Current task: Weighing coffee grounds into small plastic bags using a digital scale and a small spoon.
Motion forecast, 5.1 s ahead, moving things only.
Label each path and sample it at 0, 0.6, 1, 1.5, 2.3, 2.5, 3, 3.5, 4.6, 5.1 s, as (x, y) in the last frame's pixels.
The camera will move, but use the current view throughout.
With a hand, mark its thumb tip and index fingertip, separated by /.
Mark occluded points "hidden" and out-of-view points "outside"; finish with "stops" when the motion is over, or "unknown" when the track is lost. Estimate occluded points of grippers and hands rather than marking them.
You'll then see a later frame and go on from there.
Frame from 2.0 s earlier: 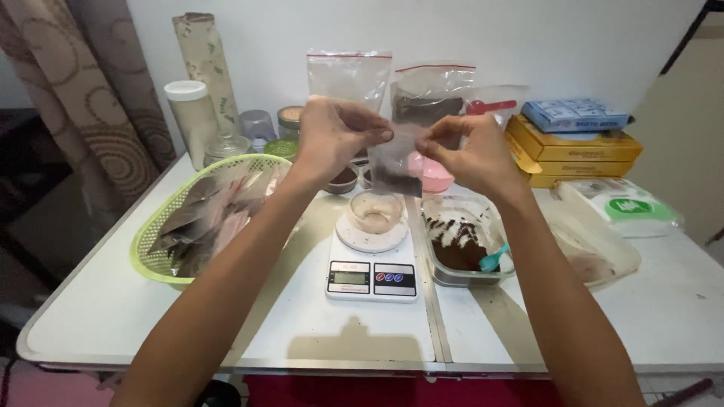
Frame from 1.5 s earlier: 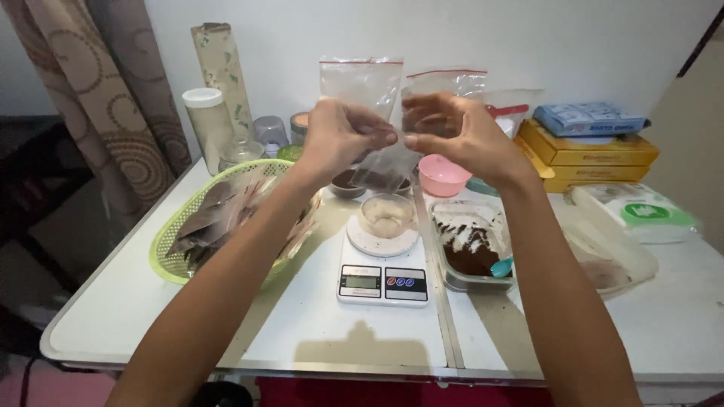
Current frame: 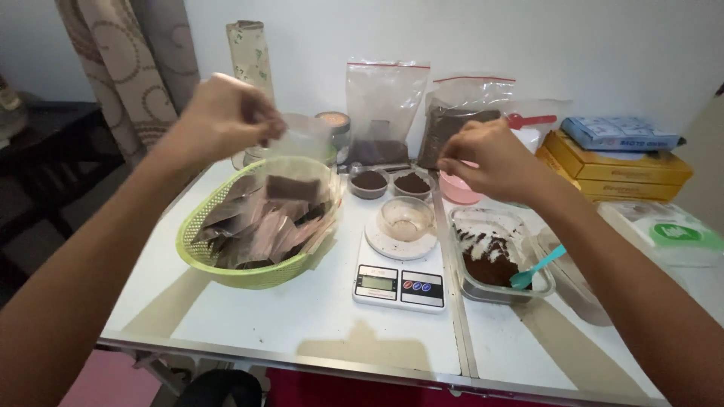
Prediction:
small filled plastic bag of coffee: (296, 158) (213, 163) (204, 176) (208, 185) (214, 200) stops
teal plastic spoon: (536, 268) (536, 268) (536, 268) (536, 268) (537, 249) (533, 250) (524, 247) (539, 229) (492, 193) (512, 251)
left hand: (279, 131)/(280, 128) (203, 130)/(196, 134) (194, 150)/(186, 150) (277, 170)/(263, 163) (419, 209)/(424, 196) (404, 205)/(410, 191) (381, 194)/(398, 192) stops
right hand: (438, 163)/(442, 165) (479, 185)/(484, 194) (505, 197)/(505, 210) (530, 237)/(532, 240) (518, 242)/(525, 244) (509, 234)/(523, 250) (501, 241)/(510, 256) (533, 216)/(538, 227) (499, 177)/(496, 186) (509, 241)/(504, 245)

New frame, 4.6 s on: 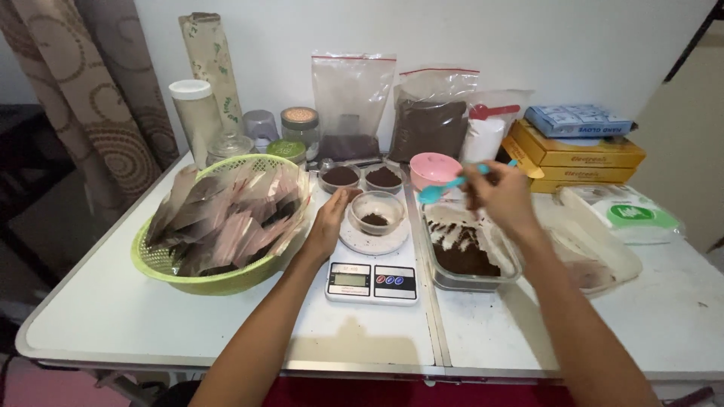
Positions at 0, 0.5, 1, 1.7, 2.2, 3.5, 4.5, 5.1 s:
teal plastic spoon: (450, 184) (466, 241) (480, 230) (475, 207) (401, 202) (480, 219) (398, 206) (462, 195)
right hand: (464, 168)/(462, 177) (476, 230)/(472, 234) (490, 218)/(489, 226) (493, 192)/(489, 198) (409, 198)/(409, 201) (490, 201)/(496, 213) (407, 195)/(405, 206) (473, 171)/(477, 193)

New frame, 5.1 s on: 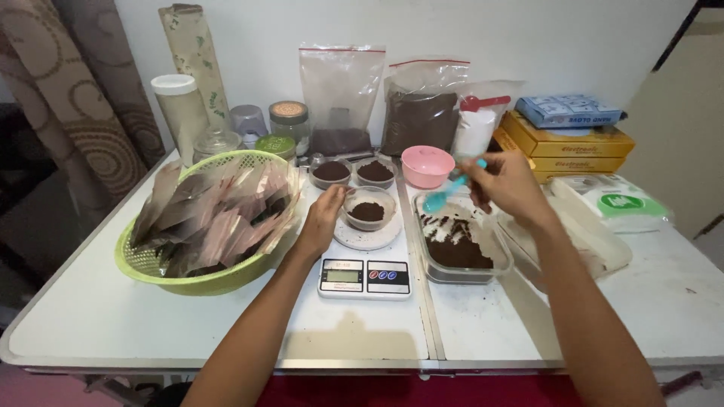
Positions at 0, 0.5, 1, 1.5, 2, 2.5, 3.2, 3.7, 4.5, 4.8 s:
teal plastic spoon: (452, 188) (460, 234) (473, 214) (470, 213) (407, 183) (396, 187) (499, 240) (505, 256) stops
small clear plastic bag: hidden hidden hidden hidden hidden hidden hidden (559, 189) (532, 182) (439, 193)
left hand: (342, 187)/(355, 188) (343, 187)/(355, 191) (343, 187)/(355, 192) (344, 187)/(356, 192) (345, 187)/(355, 191) (343, 187)/(354, 190) (349, 189)/(356, 185) (363, 194)/(368, 181) (382, 209)/(381, 186) (439, 248)/(455, 216)
right hand: (463, 163)/(467, 186) (455, 221)/(461, 234) (474, 200)/(480, 212) (476, 195)/(482, 205) (418, 168)/(419, 179) (405, 175)/(406, 191) (496, 222)/(509, 234) (538, 211)/(560, 223) (547, 167)/(553, 165) (459, 180)/(458, 171)

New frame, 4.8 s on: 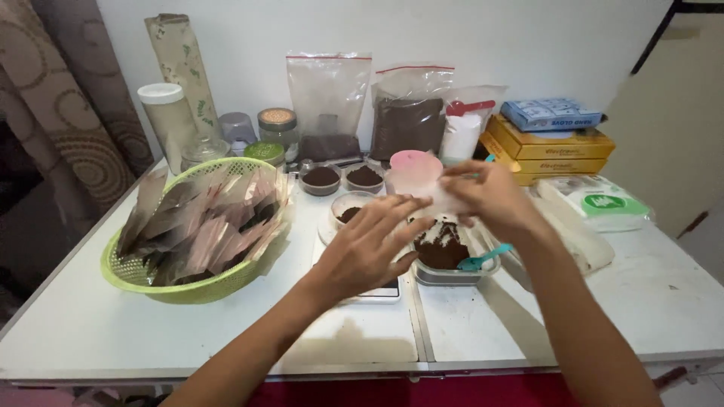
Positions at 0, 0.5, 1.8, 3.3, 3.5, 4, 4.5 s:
teal plastic spoon: (485, 258) (485, 258) (485, 258) (485, 258) (484, 255) (452, 225) (387, 195)
small clear plastic bag: (424, 196) (393, 218) (372, 216) (347, 195) (345, 197) (340, 206) (332, 205)
left hand: (423, 250)/(437, 218) (405, 225)/(408, 189) (388, 230)/(384, 199) (373, 203)/(366, 180) (370, 199)/(364, 184) (364, 204)/(357, 189) (349, 197)/(342, 189)
right hand: (443, 183)/(443, 174) (404, 212)/(398, 212) (386, 229)/(380, 222) (475, 234)/(500, 233) (479, 249)/(503, 232) (450, 213)/(462, 222) (393, 190)/(396, 206)

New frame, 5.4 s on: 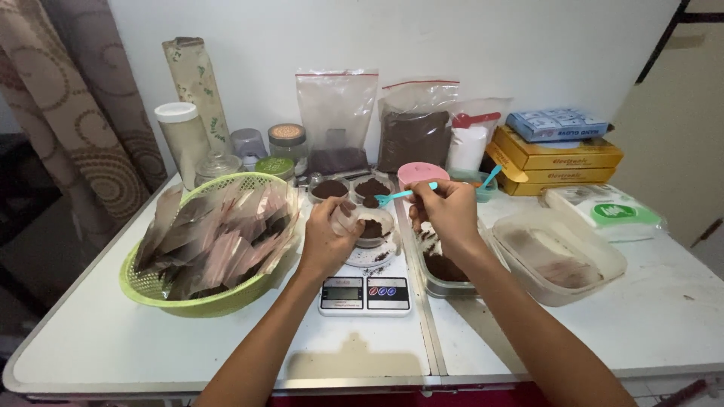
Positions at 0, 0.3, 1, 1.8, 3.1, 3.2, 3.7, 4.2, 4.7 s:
teal plastic spoon: (402, 194) (365, 218) (390, 224) (395, 202) (388, 218) (391, 212) (374, 215) (379, 212) (368, 229)
right hand: (414, 187)/(410, 199) (371, 211)/(368, 213) (400, 208)/(401, 224) (416, 188)/(415, 203) (405, 209)/(401, 217) (413, 204)/(411, 212) (389, 206)/(386, 209) (403, 197)/(401, 210) (382, 221)/(377, 218)

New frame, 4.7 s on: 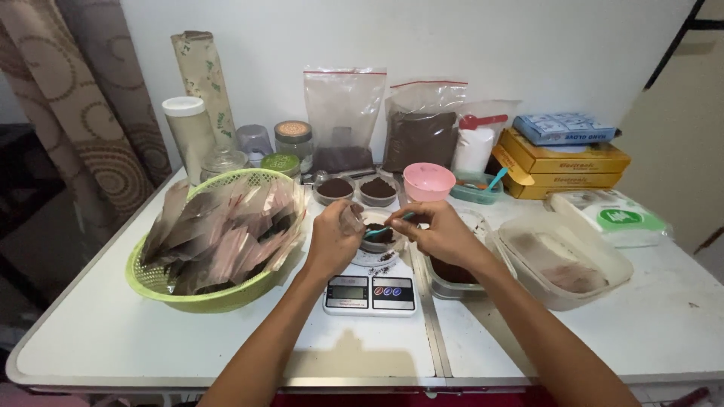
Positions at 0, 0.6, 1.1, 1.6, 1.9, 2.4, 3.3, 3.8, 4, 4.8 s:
teal plastic spoon: (387, 227) (402, 223) (400, 223) (413, 198) (377, 220) (392, 219) (395, 213) (405, 225) (401, 227) (410, 204)
right hand: (390, 221)/(385, 217) (402, 209)/(407, 217) (409, 211)/(408, 221) (428, 187)/(423, 196) (378, 225)/(376, 216) (400, 217)/(398, 212) (404, 219)/(400, 211) (410, 220)/(407, 219) (410, 219)/(409, 225) (425, 195)/(421, 201)

